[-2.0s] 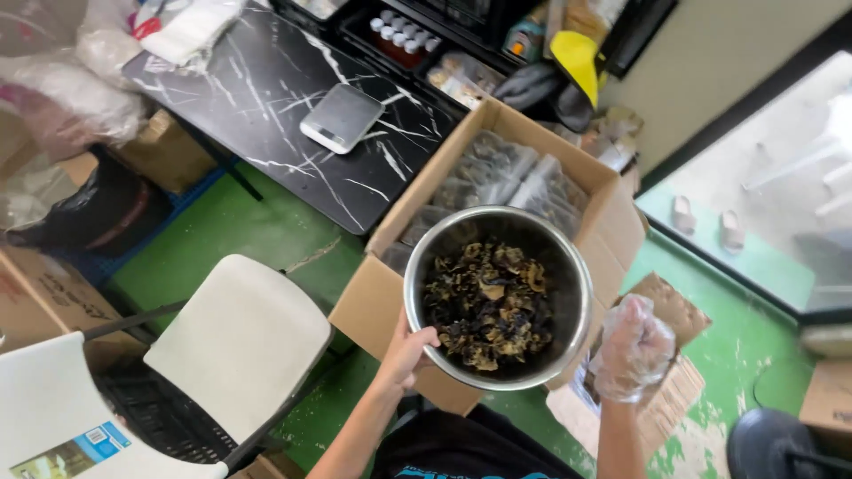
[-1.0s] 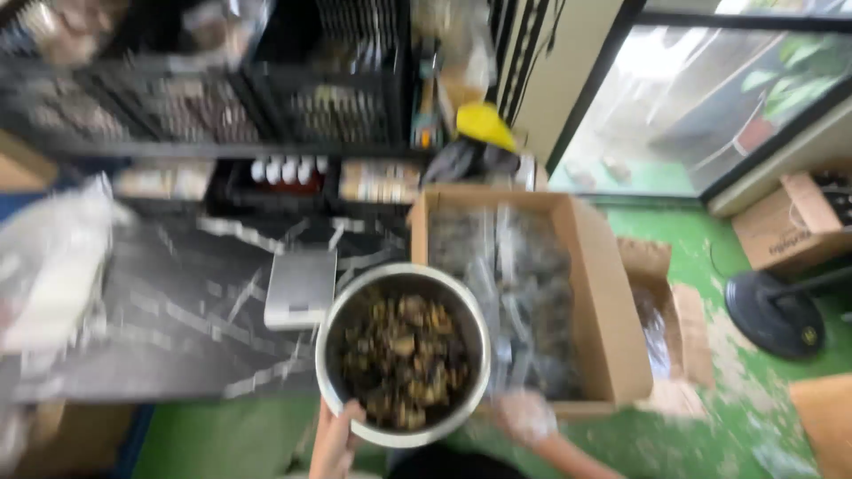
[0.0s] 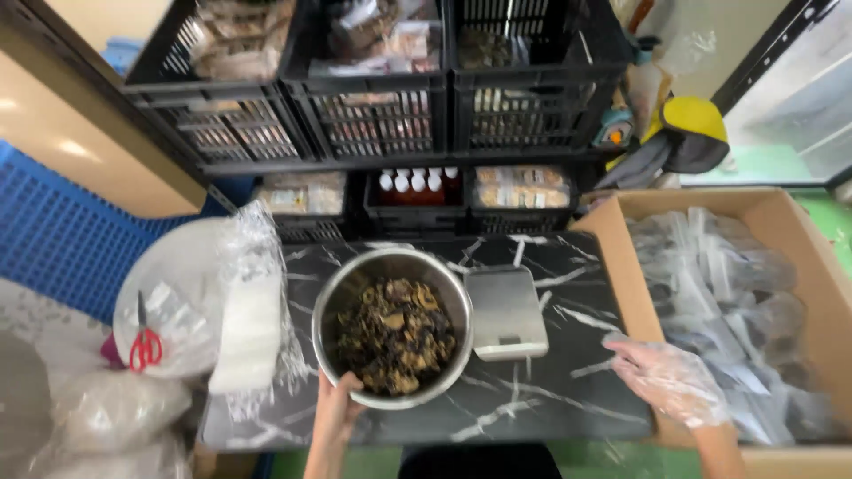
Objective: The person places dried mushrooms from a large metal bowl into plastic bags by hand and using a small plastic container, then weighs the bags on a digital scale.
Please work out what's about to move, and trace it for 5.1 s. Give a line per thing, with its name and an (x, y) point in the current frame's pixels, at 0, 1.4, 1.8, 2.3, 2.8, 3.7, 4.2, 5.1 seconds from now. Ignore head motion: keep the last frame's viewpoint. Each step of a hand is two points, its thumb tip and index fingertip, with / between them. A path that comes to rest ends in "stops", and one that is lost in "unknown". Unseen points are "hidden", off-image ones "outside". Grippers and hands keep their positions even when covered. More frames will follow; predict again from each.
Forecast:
translucent plastic pouch: (249, 333) (249, 333) (244, 325) (293, 311) (407, 287) (402, 331) (410, 286) (378, 278)
left hand: (359, 387)/(339, 357) (294, 330)/(263, 312) (281, 330)/(271, 315) (306, 325)/(308, 332) (473, 340)/(459, 335) (464, 309)/(457, 315) (446, 305)/(444, 313) (405, 298)/(404, 307)
right hand: (617, 367)/(608, 348) (440, 334)/(434, 331) (446, 329)/(443, 326) (450, 313)/(442, 311) (457, 278)/(453, 265) (466, 305)/(444, 292) (459, 282)/(450, 285) (414, 277)/(416, 278)

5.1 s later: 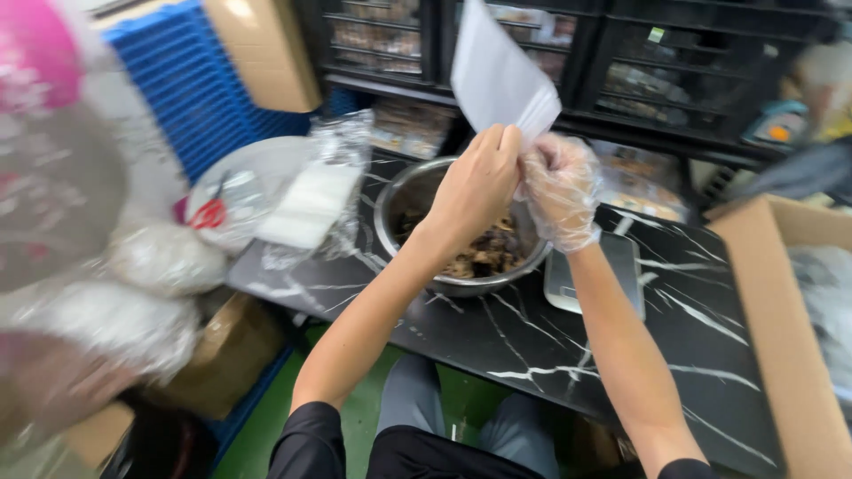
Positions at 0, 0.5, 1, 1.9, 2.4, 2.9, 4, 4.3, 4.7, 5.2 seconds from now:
translucent plastic pouch: (499, 77) outside outside outside (403, 88) (656, 201) (592, 300) (587, 256) (579, 212) (565, 188)
left hand: (504, 160)/(502, 162) outside outside outside (399, 157)/(385, 179) (631, 310)/(628, 306) (530, 270)/(531, 267) (528, 231)/(530, 211) (527, 185)/(521, 186) (508, 168)/(498, 164)
right hand: (519, 148)/(519, 155) outside/(16, 229) outside outside (428, 111)/(428, 88) (664, 278)/(689, 224) (613, 357)/(627, 316) (596, 320)/(606, 283) (612, 273)/(618, 241) (592, 246)/(600, 215)

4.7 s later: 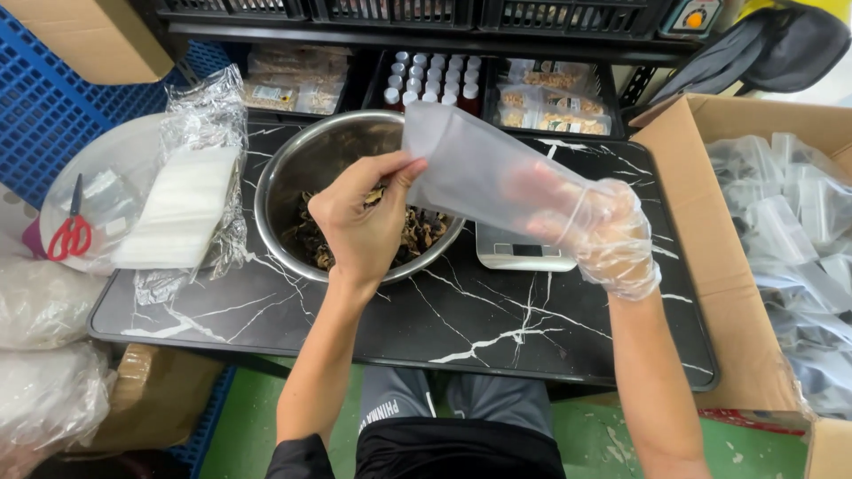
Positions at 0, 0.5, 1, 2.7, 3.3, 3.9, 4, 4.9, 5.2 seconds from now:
translucent plastic pouch: (493, 177) (470, 151) (482, 189) (300, 108) (304, 135) (317, 160) (312, 154) (306, 145) (295, 140)
clump of dark dried mushroom: hidden hidden hidden hidden hidden hidden hidden (372, 139) (373, 116)
left hand: (424, 157)/(416, 160) (398, 137)/(384, 134) (400, 193)/(394, 191) (309, 123)/(271, 34) (332, 171)/(281, 69) (347, 211)/(299, 77) (339, 205)/(292, 79) (343, 181)/(280, 77) (335, 174)/(263, 70)
right hand: (542, 229)/(544, 190) (516, 208)/(519, 168) (556, 186)/(517, 160) (448, 174)/(421, 179) (381, 145)/(373, 131) (289, 112)/(280, 85) (292, 103)/(282, 77) (375, 113)/(362, 110) (372, 87)/(364, 76)

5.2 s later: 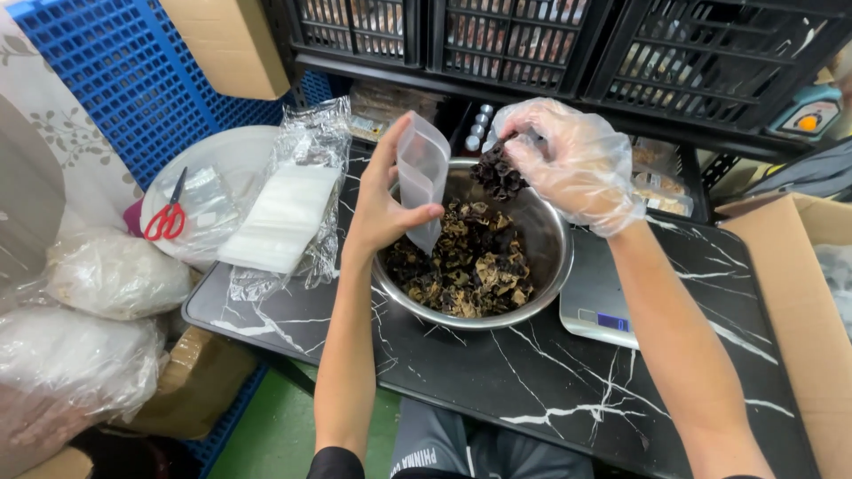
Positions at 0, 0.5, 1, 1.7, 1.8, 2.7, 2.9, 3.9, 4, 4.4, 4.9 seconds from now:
translucent plastic pouch: (422, 180) (399, 183) (422, 195) (460, 153) (460, 153) (459, 154) (459, 155) (464, 149) (463, 145) (455, 152) (461, 153)
clump of dark dried mushroom: (501, 172) (500, 183) (498, 177) (449, 186) (446, 187) (435, 201) (440, 205) (477, 211) (476, 209) (462, 191) (492, 199)
left hand: (452, 216)/(408, 116) (383, 192)/(386, 125) (445, 200)/(417, 123) (468, 212)/(450, 165) (462, 208)/(448, 166) (455, 198)/(432, 196) (463, 208)/(438, 195) (471, 192)/(460, 190) (464, 185)/(455, 188) (440, 155)/(449, 187) (476, 163)/(462, 203)
right hand: (508, 146)/(502, 136) (507, 153)/(511, 159) (506, 144)/(495, 142) (470, 195)/(461, 179) (462, 196)/(456, 186) (446, 192)/(449, 197) (454, 185)/(445, 178) (458, 158)/(454, 169) (459, 155)/(457, 169) (470, 170)/(456, 173) (497, 167)/(494, 176)

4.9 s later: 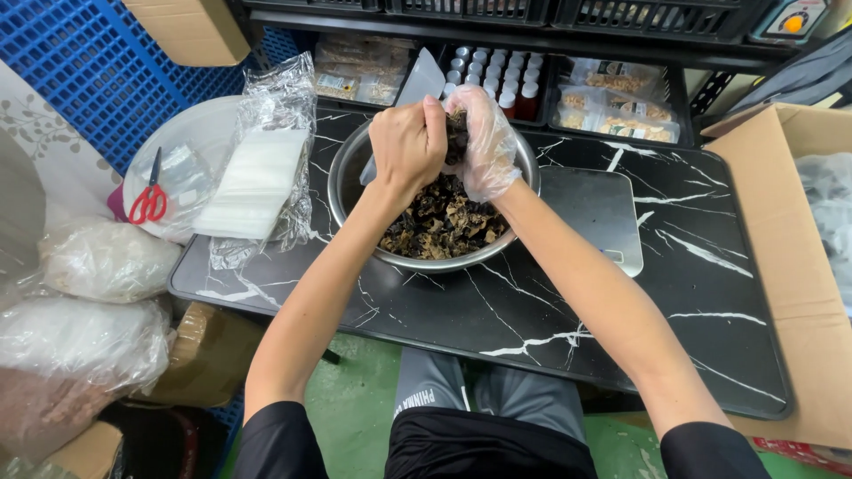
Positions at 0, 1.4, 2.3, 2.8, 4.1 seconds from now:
translucent plastic pouch: (414, 90) (405, 139) (356, 91) (433, 104) (422, 163)
clump of dark dried mushroom: (453, 136) (511, 104) (521, 74) (479, 76) (436, 100)
left hand: (430, 99)/(423, 144) (442, 94)/(459, 87) (411, 177)/(458, 121) (468, 153)/(424, 34) (413, 110)/(429, 63)
right hand: (454, 102)/(453, 111) (504, 71)/(483, 96) (555, 75)/(528, 70) (538, 58)/(534, 54) (456, 95)/(438, 89)

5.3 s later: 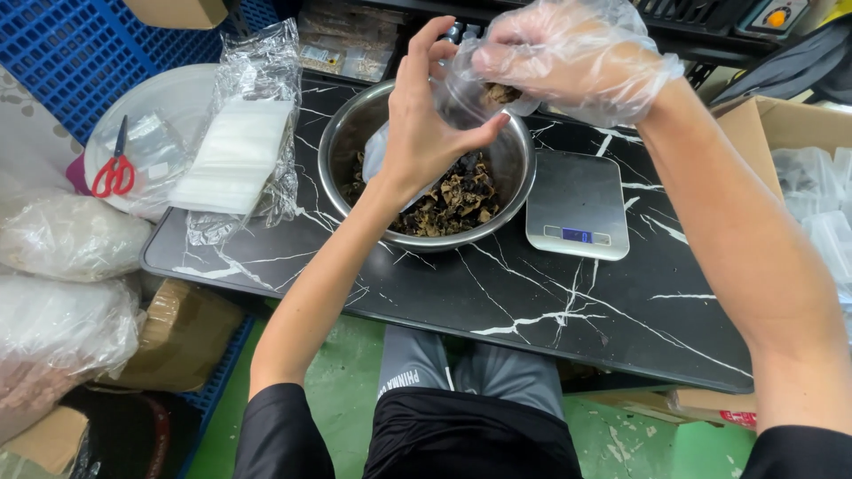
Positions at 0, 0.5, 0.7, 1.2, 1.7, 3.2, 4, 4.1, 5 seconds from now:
translucent plastic pouch: (433, 117) (380, 125) (394, 120) (482, 98) (481, 102) (424, 151) (458, 119) (446, 116) (442, 116)
clump of dark dried mushroom: (498, 90) (491, 94) (497, 93) (525, 51) (530, 28) outside (492, 149) (465, 163) (483, 123)
left hand: (505, 113)/(447, 23) (493, 119)/(457, 34) (500, 127)/(458, 36) (497, 127)/(472, 67) (495, 118)/(466, 97) (492, 150)/(484, 58) (480, 141)/(470, 131) (469, 151)/(456, 143) (459, 125)/(444, 141)
right hand: (472, 55)/(503, 90) (483, 94)/(471, 78) (485, 92)/(482, 83) (546, 31)/(534, 34) (573, 14)/(564, 40) outside (497, 63)/(497, 85) (476, 107)/(486, 136) (481, 84)/(496, 101)

